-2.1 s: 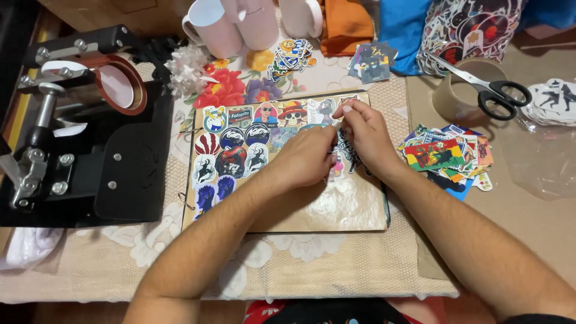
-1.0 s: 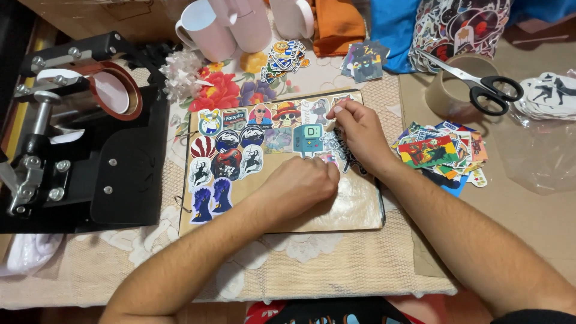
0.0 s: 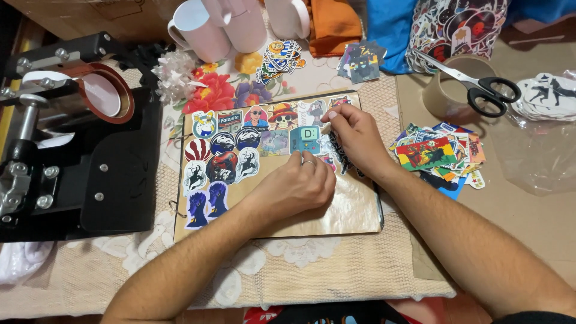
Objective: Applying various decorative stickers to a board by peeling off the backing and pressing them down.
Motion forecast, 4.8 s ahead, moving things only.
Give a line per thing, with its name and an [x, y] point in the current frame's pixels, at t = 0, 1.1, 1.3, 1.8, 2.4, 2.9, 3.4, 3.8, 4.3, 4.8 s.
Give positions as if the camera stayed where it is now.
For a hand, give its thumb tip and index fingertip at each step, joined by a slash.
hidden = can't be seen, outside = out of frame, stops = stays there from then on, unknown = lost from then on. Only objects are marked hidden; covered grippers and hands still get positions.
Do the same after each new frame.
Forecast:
pink cartoon girl sticker: [326, 161] [306, 150] [298, 154] [289, 157] [289, 153] [288, 163] [286, 162] [286, 168] [292, 166] [296, 158]
left hand: [319, 177]/[323, 167] [293, 147]/[300, 150] [292, 163]/[294, 155] [286, 156]/[296, 148] [285, 156]/[285, 140] [301, 173]/[293, 169] [301, 174]/[292, 162] [296, 171]/[287, 144] [291, 168]/[284, 126] [268, 171]/[285, 132]
right hand: [332, 114]/[322, 120] [334, 119]/[318, 113] [331, 118]/[315, 120] [323, 138]/[305, 139] [300, 167]/[305, 167] [301, 161]/[302, 163] [299, 163]/[300, 167] [297, 164]/[297, 172] [303, 162]/[305, 169] [304, 156]/[313, 165]

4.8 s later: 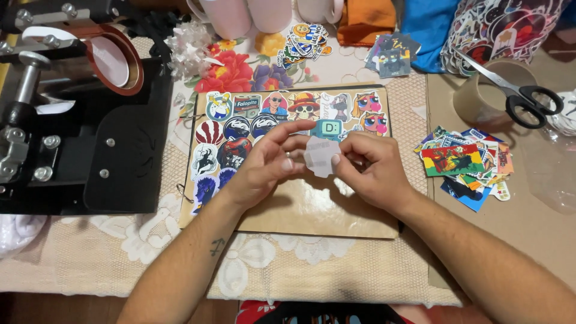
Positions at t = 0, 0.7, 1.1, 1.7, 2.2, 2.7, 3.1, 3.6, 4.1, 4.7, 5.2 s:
pink cartoon girl sticker: [321, 156] [440, 129] [463, 159] stops
purple head profile sticker: [226, 178] [226, 178] [226, 178] [226, 178] [226, 178] [226, 178] [227, 193] [224, 174] [313, 166] [308, 177] [309, 187]
left hand: [293, 168]/[311, 126] [290, 146]/[297, 133] [334, 185]/[309, 181] [292, 182]/[297, 168] [200, 180]/[218, 175] [214, 173]/[225, 172] [223, 183]/[229, 174] [213, 175]/[213, 178] [296, 196]/[299, 196] [315, 194]/[305, 170] [308, 191]/[305, 164]
right hand: [331, 155]/[339, 165] [464, 136]/[469, 152] [406, 187]/[394, 182] [344, 164]/[327, 154] [252, 183]/[253, 183] [251, 184]/[246, 175] [251, 186]/[240, 171] [245, 174]/[245, 172] [344, 164]/[332, 178] [317, 184]/[320, 191] [317, 185]/[325, 195]

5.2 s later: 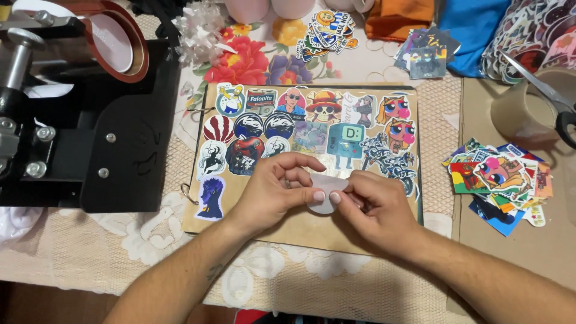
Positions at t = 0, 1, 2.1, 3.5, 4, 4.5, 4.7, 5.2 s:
purple head profile sticker: [326, 193] [341, 185] [510, 179] stops
purple head profile sticker: [211, 198] [211, 198] [211, 198] [212, 204] [211, 187] [309, 178] [294, 162] [299, 191]
left hand: [324, 196]/[321, 166] [312, 175]/[319, 146] [311, 181]/[316, 149] [214, 186]/[221, 176] [205, 175]/[208, 175] [316, 205]/[316, 214] [300, 195]/[304, 198] [274, 186]/[277, 197]
right hand: [335, 192]/[342, 203] [346, 184]/[357, 198] [335, 154]/[314, 169] [308, 189]/[285, 185] [307, 193]/[285, 189] [349, 152]/[318, 170] [332, 157]/[325, 169] [309, 191]/[307, 203]

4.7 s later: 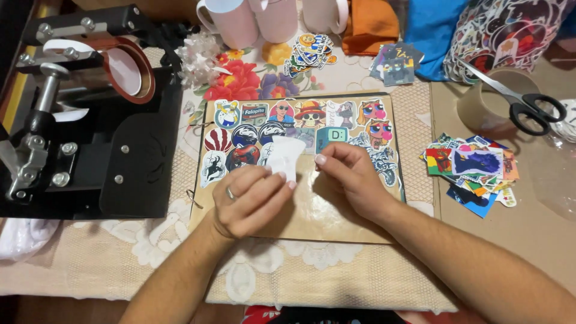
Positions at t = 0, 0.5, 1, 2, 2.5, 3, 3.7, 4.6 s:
purple head profile sticker: [284, 158] [292, 188] [294, 174] [294, 177] [302, 167] [367, 163] [465, 164] [458, 167]
left hand: [291, 186]/[294, 187] [270, 182]/[272, 191] [288, 177]/[285, 163] [298, 180]/[295, 174] [296, 179]/[298, 158] [303, 187]/[306, 162] [312, 189]/[326, 191] [252, 156]/[257, 116]
right hand: [320, 156]/[315, 168] [302, 187]/[301, 199] [301, 178]/[303, 187] [302, 178]/[301, 188] [312, 168]/[310, 178] [379, 170]/[378, 177] [473, 166]/[485, 176] [306, 153]/[304, 156]

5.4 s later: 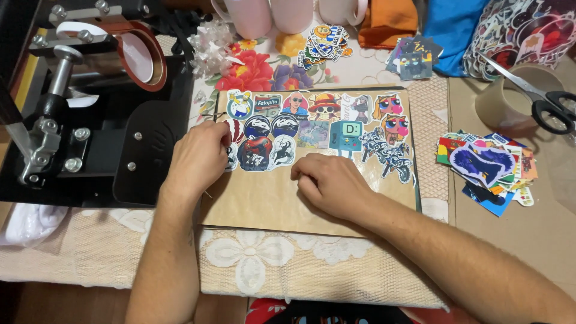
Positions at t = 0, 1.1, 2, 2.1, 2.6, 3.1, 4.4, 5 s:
white sticker with black figure: [231, 157] [224, 149] [341, 160] [339, 162] [329, 171] [339, 175] [464, 158] [470, 160]
left hand: [218, 140]/[228, 148] [214, 164]/[215, 164] [334, 161]/[332, 156] [332, 167]/[329, 154] [333, 182]/[325, 157] [322, 162]/[325, 134] [322, 164]/[325, 155] [328, 181]/[325, 154]
right hand: [305, 174]/[296, 177] [299, 184]/[281, 168] [357, 137]/[346, 157] [349, 149]/[345, 158] [338, 178]/[343, 185] [346, 175]/[353, 186] [460, 186]/[476, 178] [327, 191]/[332, 185]

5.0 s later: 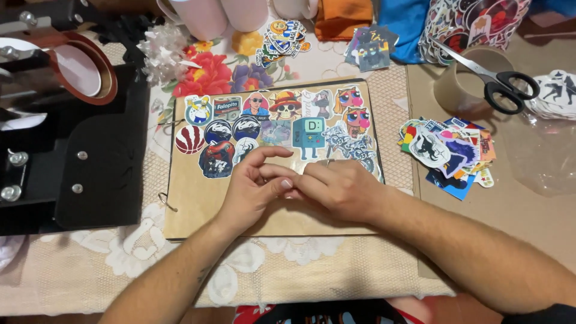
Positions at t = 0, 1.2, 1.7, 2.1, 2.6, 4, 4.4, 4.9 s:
white sticker with black figure: [245, 149] [245, 149] [250, 148] [242, 152] [249, 138] [289, 158] [286, 159] [284, 165]
left hand: [293, 181]/[290, 154] [250, 165]/[252, 160] [243, 162]/[240, 155] [249, 156]/[240, 161] [236, 139]/[248, 141] [290, 173]/[289, 156] [293, 177]/[287, 168] [290, 176]/[281, 153]
right hand: [293, 192]/[298, 185] [299, 172]/[284, 166] [286, 197]/[279, 182] [286, 195]/[280, 179] [292, 176]/[285, 169] [302, 161]/[307, 166] [296, 166]/[305, 175] [297, 168]/[309, 182]

